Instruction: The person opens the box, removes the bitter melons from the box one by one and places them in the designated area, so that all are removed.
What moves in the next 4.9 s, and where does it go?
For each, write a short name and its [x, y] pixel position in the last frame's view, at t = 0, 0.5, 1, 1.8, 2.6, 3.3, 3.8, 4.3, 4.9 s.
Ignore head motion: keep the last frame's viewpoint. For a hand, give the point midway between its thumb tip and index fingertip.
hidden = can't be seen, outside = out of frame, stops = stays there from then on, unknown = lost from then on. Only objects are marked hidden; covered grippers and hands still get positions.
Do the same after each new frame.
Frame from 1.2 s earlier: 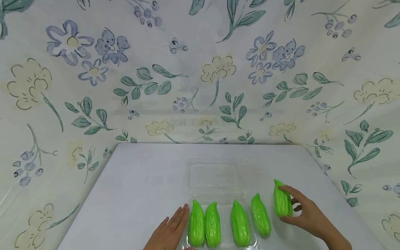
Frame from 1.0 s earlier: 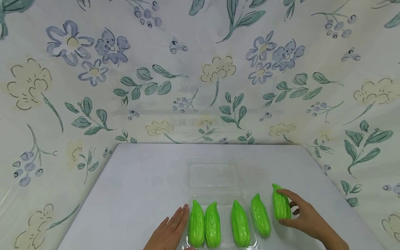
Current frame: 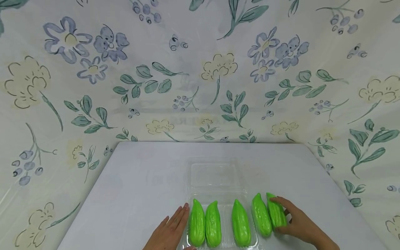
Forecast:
green bitter melon: [213, 224] [213, 224] [213, 224] [213, 224] [214, 222] [216, 220] [222, 215] [248, 200] [291, 199]
right hand: [268, 215] [268, 213] [262, 201] [215, 217] [203, 226] [202, 225] [210, 219] [238, 205] [279, 201]

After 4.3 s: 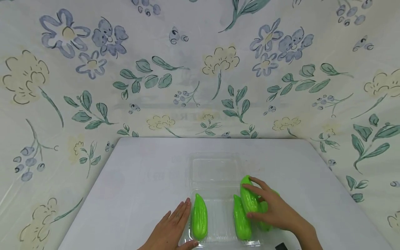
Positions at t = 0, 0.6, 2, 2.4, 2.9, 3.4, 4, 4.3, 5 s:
green bitter melon: [249, 197] [292, 195] [291, 206] stops
right hand: [239, 201] [280, 197] [280, 205] [282, 202] [250, 190] [204, 201] [196, 213] [191, 220] [189, 223]

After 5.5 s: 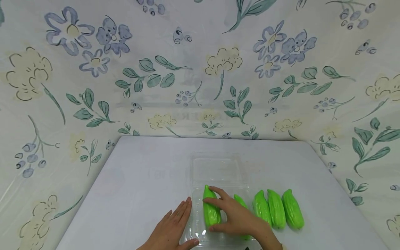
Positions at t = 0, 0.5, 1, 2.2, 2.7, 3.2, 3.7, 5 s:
green bitter melon: [211, 208] [235, 197] [279, 187] [307, 202] stops
right hand: [200, 215] [226, 204] [269, 190] [297, 204] [294, 206] [296, 205] [298, 203] [257, 191]

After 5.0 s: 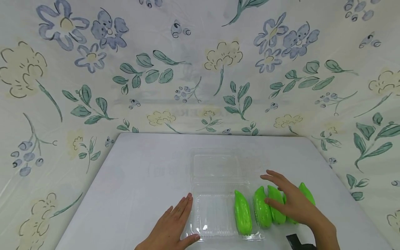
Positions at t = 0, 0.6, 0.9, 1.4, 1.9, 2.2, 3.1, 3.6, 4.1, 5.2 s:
green bitter melon: [242, 212] [242, 212] [242, 212] [242, 212] [241, 212] [242, 210] [242, 209] [238, 210] [236, 209] [238, 205]
right hand: [257, 189] [227, 201] [220, 209] [223, 215] [225, 217] [228, 218] [231, 218] [227, 218] [225, 217] [227, 215]

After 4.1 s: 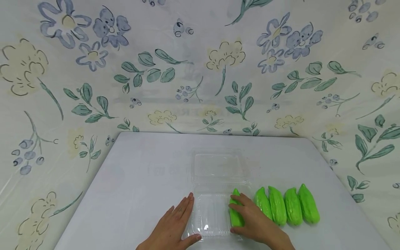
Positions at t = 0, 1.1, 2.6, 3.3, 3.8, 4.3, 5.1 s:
green bitter melon: [237, 210] [240, 206] [282, 190] [304, 190] [315, 192] [321, 195] [330, 201]
right hand: [226, 218] [228, 216] [270, 194] [291, 191] [303, 192] [310, 192] [320, 197]

